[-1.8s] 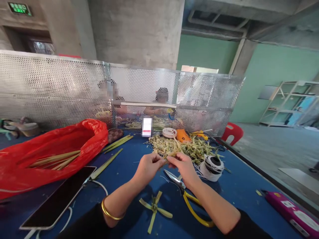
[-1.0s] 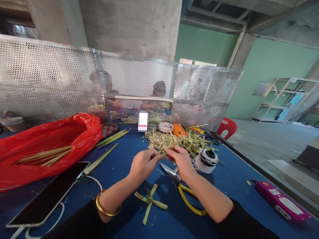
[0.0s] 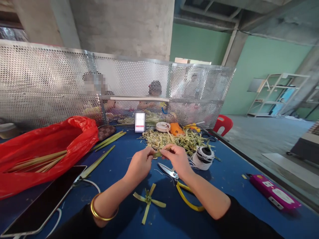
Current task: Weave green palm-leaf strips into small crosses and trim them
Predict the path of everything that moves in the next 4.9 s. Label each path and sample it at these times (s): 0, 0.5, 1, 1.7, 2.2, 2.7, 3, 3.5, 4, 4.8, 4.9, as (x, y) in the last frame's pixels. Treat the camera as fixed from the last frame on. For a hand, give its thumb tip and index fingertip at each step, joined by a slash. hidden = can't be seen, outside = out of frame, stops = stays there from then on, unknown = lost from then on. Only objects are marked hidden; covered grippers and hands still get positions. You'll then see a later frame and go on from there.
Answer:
short green palm-leaf strip: (158, 154) (161, 153) (151, 155) (147, 150) (146, 148) (150, 150) (150, 150) (151, 150) (163, 163) (168, 166) (167, 161)
scissors with yellow and red handles: (179, 182) (179, 182) (179, 181) (182, 177) (171, 165) (173, 163) (172, 164) (172, 165) (175, 155) (177, 156) (178, 156)
left hand: (151, 157)/(156, 158) (159, 154)/(157, 163) (153, 151)/(154, 157) (147, 148)/(148, 153) (144, 146)/(145, 151) (153, 151)/(153, 156) (153, 152)/(153, 157) (154, 152)/(153, 157) (158, 154)/(156, 152) (164, 165)/(166, 172) (162, 162)/(162, 171)
right hand: (161, 151)/(162, 153) (162, 149)/(163, 153) (176, 173)/(178, 170) (187, 185)/(177, 168) (168, 174)/(167, 162) (170, 172)/(169, 166) (169, 172)/(169, 168) (168, 173)/(167, 169) (170, 163)/(172, 153) stops

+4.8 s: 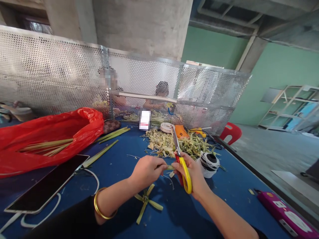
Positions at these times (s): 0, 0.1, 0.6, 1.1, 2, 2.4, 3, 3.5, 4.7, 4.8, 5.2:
short green palm-leaf strip: (169, 167) (169, 162) (169, 166) (149, 146) (155, 154) (150, 148) (146, 181) (149, 171) (151, 170) (153, 170) (155, 170)
scissors with yellow and red handles: (180, 158) (180, 158) (181, 159) (177, 166) (175, 166) (177, 168) (174, 176) stops
left hand: (165, 165)/(166, 174) (163, 162)/(163, 172) (165, 163)/(166, 171) (149, 146)/(149, 153) (155, 151)/(155, 158) (153, 148)/(149, 155) (148, 176)/(144, 176) (158, 182)/(151, 190) (154, 183)/(152, 190) (155, 182)/(152, 192) (156, 183)/(154, 193)
right hand: (172, 163)/(175, 155) (172, 163)/(176, 155) (173, 163)/(175, 153) (171, 169)/(172, 163) (169, 169)/(171, 172) (179, 171)/(182, 166) (154, 184)/(153, 189) (154, 182)/(157, 178) (158, 187)/(154, 191) (158, 185)/(156, 192) (158, 182)/(161, 175)

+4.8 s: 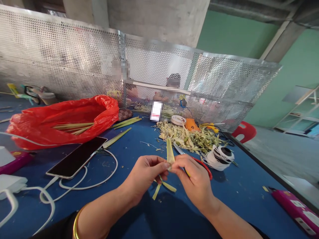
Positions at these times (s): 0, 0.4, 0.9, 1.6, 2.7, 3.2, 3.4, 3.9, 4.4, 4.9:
right hand: (174, 167)/(173, 172) (174, 164)/(177, 158) (176, 161)/(178, 156) (173, 169)/(168, 169) (175, 165)/(174, 168) (174, 165)/(171, 168) (175, 165)/(172, 168) (175, 164)/(177, 157) (175, 165)/(172, 166) (174, 164)/(174, 169)

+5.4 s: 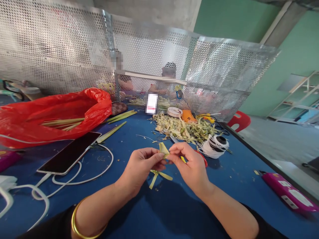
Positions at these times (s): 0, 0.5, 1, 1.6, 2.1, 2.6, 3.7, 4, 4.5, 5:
short green palm-leaf strip: (163, 149) (164, 151) (166, 153) (163, 152) (166, 155) (164, 157) (165, 157) (167, 156) (166, 159) (167, 160)
left hand: (166, 153)/(165, 160) (166, 153)/(164, 159) (166, 157)/(168, 162) (165, 153)/(163, 159) (164, 156)/(168, 157) (166, 157)/(167, 162) (165, 155)/(164, 162) (165, 154)/(163, 161) (163, 159)/(165, 165) (164, 158)/(164, 163)
right hand: (169, 156)/(171, 153) (169, 156)/(169, 159) (168, 155)/(169, 155) (169, 156)/(166, 158) (167, 156)/(169, 154) (167, 156)/(167, 158) (167, 155)/(166, 160) (173, 146)/(166, 152) (166, 162)/(165, 162) (166, 161)/(167, 165)

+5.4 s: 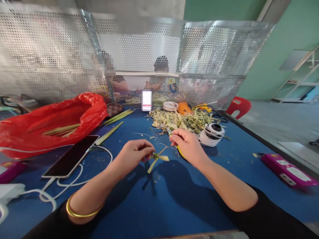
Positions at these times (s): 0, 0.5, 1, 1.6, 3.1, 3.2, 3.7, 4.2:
short green palm-leaf strip: (170, 137) (164, 145) (162, 143) (167, 139) (162, 145) (162, 144) (159, 149) (159, 148)
woven palm-leaf cross: (156, 157) (153, 143) (156, 141) (152, 144) (156, 142) (156, 142) (154, 150) (154, 149)
left hand: (155, 150)/(154, 154) (152, 142)/(152, 143) (152, 143)/(157, 141) (152, 143)/(154, 143) (138, 135)/(147, 141) (139, 134)/(145, 138) (156, 147)/(159, 146) (156, 146)/(158, 146)
right hand: (171, 136)/(171, 140) (164, 145)/(162, 149) (164, 145)/(163, 149) (168, 140)/(166, 142) (165, 145)/(166, 149) (165, 145)/(167, 149) (163, 149)/(165, 154) (164, 147)/(165, 152)

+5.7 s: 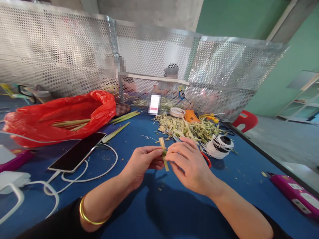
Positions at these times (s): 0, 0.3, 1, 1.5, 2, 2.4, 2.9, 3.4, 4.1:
short green palm-leaf strip: (165, 153) (165, 159) (170, 161) (171, 156) (169, 154) (167, 156) stops
woven palm-leaf cross: (164, 153) (165, 154) (170, 158) (170, 156) (168, 155) (166, 157) (165, 159) stops
left hand: (166, 151)/(168, 152) (168, 154)/(170, 155) (169, 166)/(172, 166) (176, 159)/(175, 155) (172, 158)/(169, 155) (171, 159)/(167, 156) (170, 156)/(166, 155) (169, 154)/(167, 157) (170, 158)/(169, 162)
right hand: (173, 159)/(166, 160) (171, 159)/(167, 164) (171, 160)/(170, 161) (172, 151)/(174, 157) (170, 153)/(173, 159) (167, 155)/(170, 160) (168, 156)/(170, 159) (173, 156)/(169, 161) (172, 157)/(169, 161)

